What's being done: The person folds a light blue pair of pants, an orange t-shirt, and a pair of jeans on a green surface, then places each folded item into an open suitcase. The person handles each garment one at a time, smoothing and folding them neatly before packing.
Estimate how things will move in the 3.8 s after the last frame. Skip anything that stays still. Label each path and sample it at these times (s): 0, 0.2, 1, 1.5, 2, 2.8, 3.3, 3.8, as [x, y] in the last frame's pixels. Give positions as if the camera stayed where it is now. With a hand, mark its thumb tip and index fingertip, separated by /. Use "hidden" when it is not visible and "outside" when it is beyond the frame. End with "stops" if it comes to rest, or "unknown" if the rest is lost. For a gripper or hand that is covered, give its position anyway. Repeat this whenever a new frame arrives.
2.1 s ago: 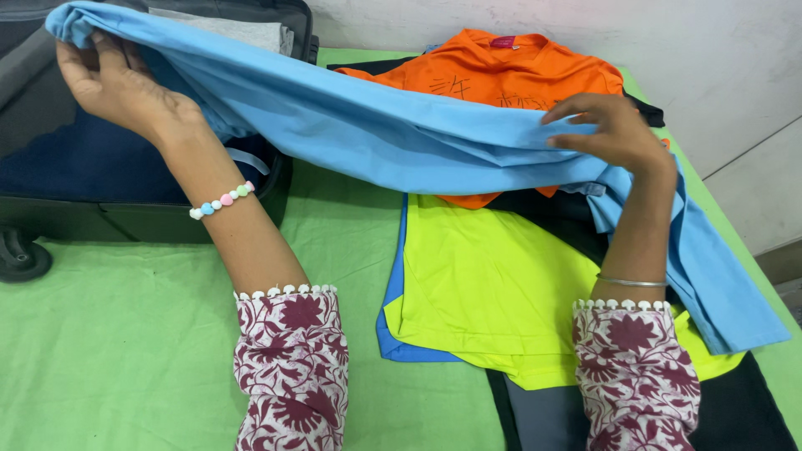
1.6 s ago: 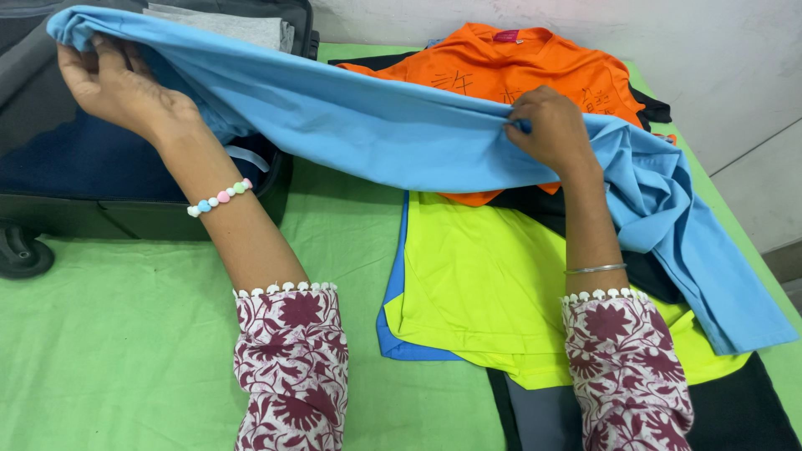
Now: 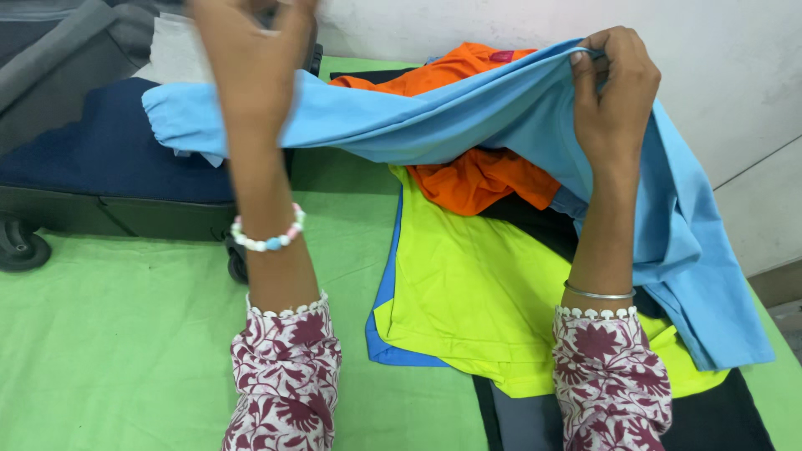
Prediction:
light blue pants: [533, 106] [531, 96] [499, 107] [458, 84] [393, 119] [376, 106] [359, 160] [357, 160]
left hand: [310, 4]/outside [511, 89]/[499, 41] [453, 51]/[448, 47] outside/[321, 1] outside [69, 8]/[96, 34] [214, 45]/[203, 48] [196, 46]/[190, 49]
right hand: [585, 59]/[589, 59] [574, 56]/[578, 59] [538, 106]/[551, 85] [582, 128]/[594, 116] [518, 95]/[532, 83] [600, 69]/[594, 54] [496, 165]/[491, 151] [487, 148]/[485, 138]

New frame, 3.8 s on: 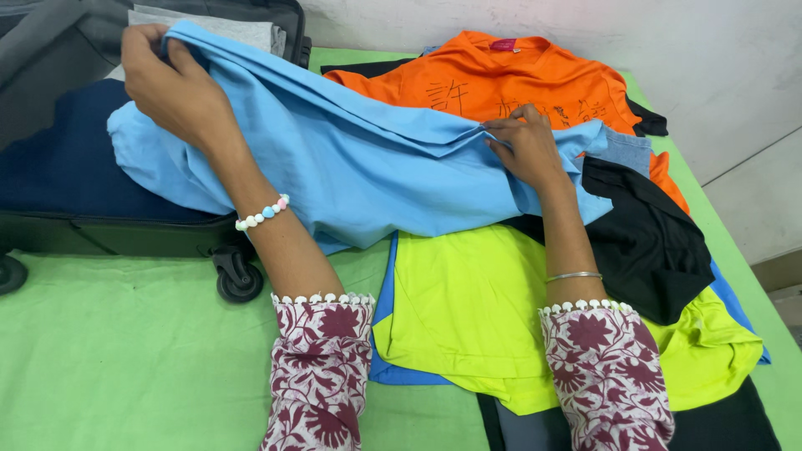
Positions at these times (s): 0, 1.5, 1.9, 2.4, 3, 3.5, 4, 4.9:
light blue pants: [351, 163] [208, 39] [340, 132] [318, 132] [329, 135] stops
left hand: [169, 42]/[163, 46] outside [175, 120]/[168, 117] [485, 168]/[465, 150] [498, 203]/[494, 175] stops
right hand: [488, 147]/[486, 136] outside [522, 195]/[513, 178] [579, 178]/[599, 165] [574, 155]/[584, 145] [582, 115]/[595, 95] [594, 125]/[626, 88] [566, 127]/[569, 88]

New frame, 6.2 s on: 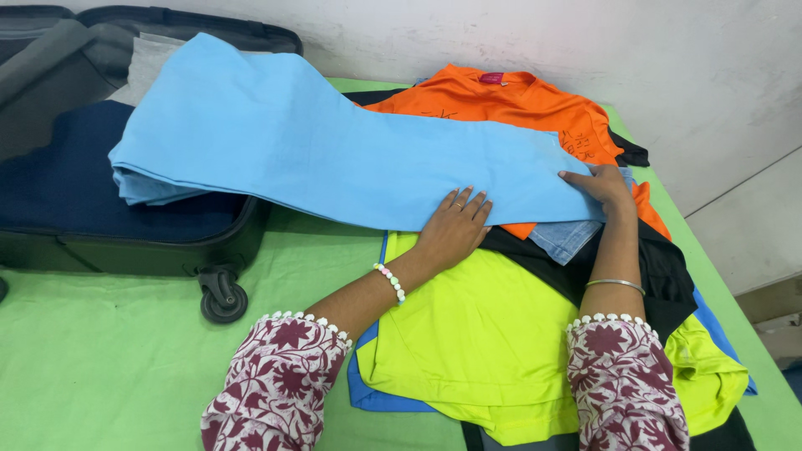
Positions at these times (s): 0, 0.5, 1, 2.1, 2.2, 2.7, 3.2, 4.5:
light blue pants: [332, 150] [336, 150] [357, 137] [422, 214] [411, 212] [379, 200] [379, 199] [429, 201]
left hand: [489, 230]/[487, 203] [488, 229]/[486, 201] [482, 221]/[481, 188] [538, 355]/[547, 305] [539, 354]/[548, 304] [539, 347]/[528, 313] [538, 343]/[524, 309] [542, 345]/[542, 298]
right hand: [561, 177]/[577, 176] [579, 176]/[579, 138] [630, 160]/[627, 137] [704, 81]/[749, 26] [588, 113]/[624, 42] [579, 131]/[591, 88] [561, 190]/[566, 164] [632, 218]/[654, 176]

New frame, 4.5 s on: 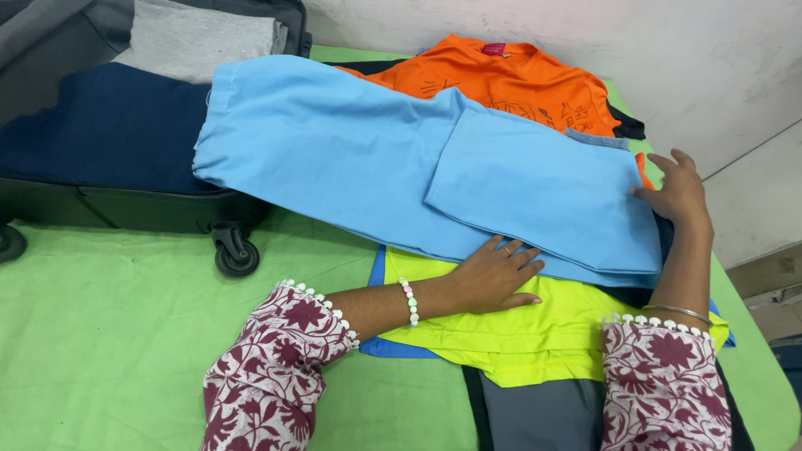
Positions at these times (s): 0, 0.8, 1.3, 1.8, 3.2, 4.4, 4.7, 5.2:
left hand: [537, 304]/[538, 262] [415, 223]/[408, 193] [436, 204]/[430, 167] [446, 178]/[460, 151] [431, 191]/[432, 154] [327, 49]/[287, 21] [247, 106]/[211, 125] [269, 134]/[242, 77]
right hand: [628, 189]/[651, 149] [454, 229]/[460, 176] [448, 223]/[447, 199] [448, 218]/[453, 187] [560, 179]/[575, 155] [530, 181]/[539, 148] [411, 220]/[408, 177] [392, 215]/[391, 182]

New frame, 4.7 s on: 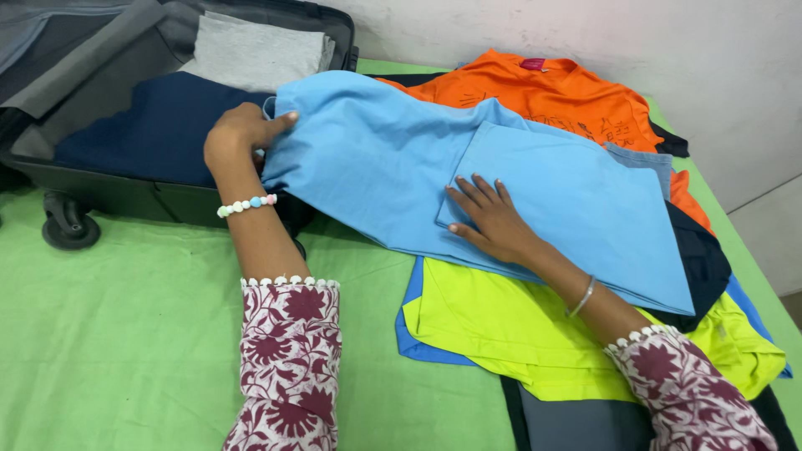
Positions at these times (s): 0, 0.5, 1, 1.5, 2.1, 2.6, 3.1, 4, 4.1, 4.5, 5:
light blue pants: [464, 182] [474, 180] [474, 178] [478, 182] [529, 205] [541, 211] [558, 204] [558, 207] [558, 208] [564, 202] [571, 208]
left hand: [303, 116]/[269, 132] [324, 142]/[300, 89] [326, 149]/[301, 101] [304, 95]/[298, 42] [518, 182]/[521, 77] [558, 248]/[574, 205] [543, 262]/[549, 225] [536, 278]/[554, 244] [535, 278]/[554, 245] [543, 266]/[574, 252] [566, 282]/[584, 251]
right hand: [452, 230]/[451, 189] [433, 225]/[434, 193] [432, 223]/[433, 193] [441, 211]/[444, 169] [542, 113]/[557, 47] [534, 179]/[536, 133] [677, 160]/[679, 153] [616, 155]/[630, 162] [608, 160]/[632, 179] [650, 153]/[679, 154] [661, 180]/[693, 183]

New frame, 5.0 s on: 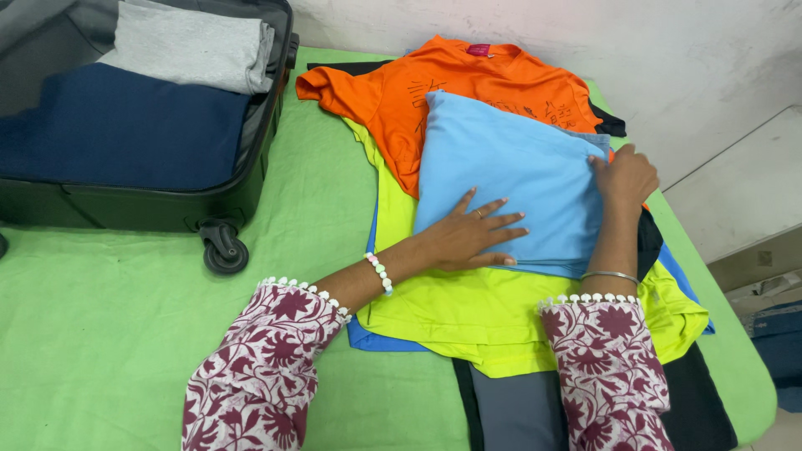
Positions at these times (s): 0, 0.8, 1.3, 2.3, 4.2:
light blue pants: [514, 185] [501, 191] [500, 192] [501, 195] outside
left hand: [509, 258]/[525, 226] [439, 115]/[438, 99] [438, 104]/[434, 102] [442, 103]/[424, 97] unknown
right hand: [592, 153]/[620, 154] [545, 153]/[561, 139] [555, 153]/[570, 146] [557, 153]/[570, 147] outside

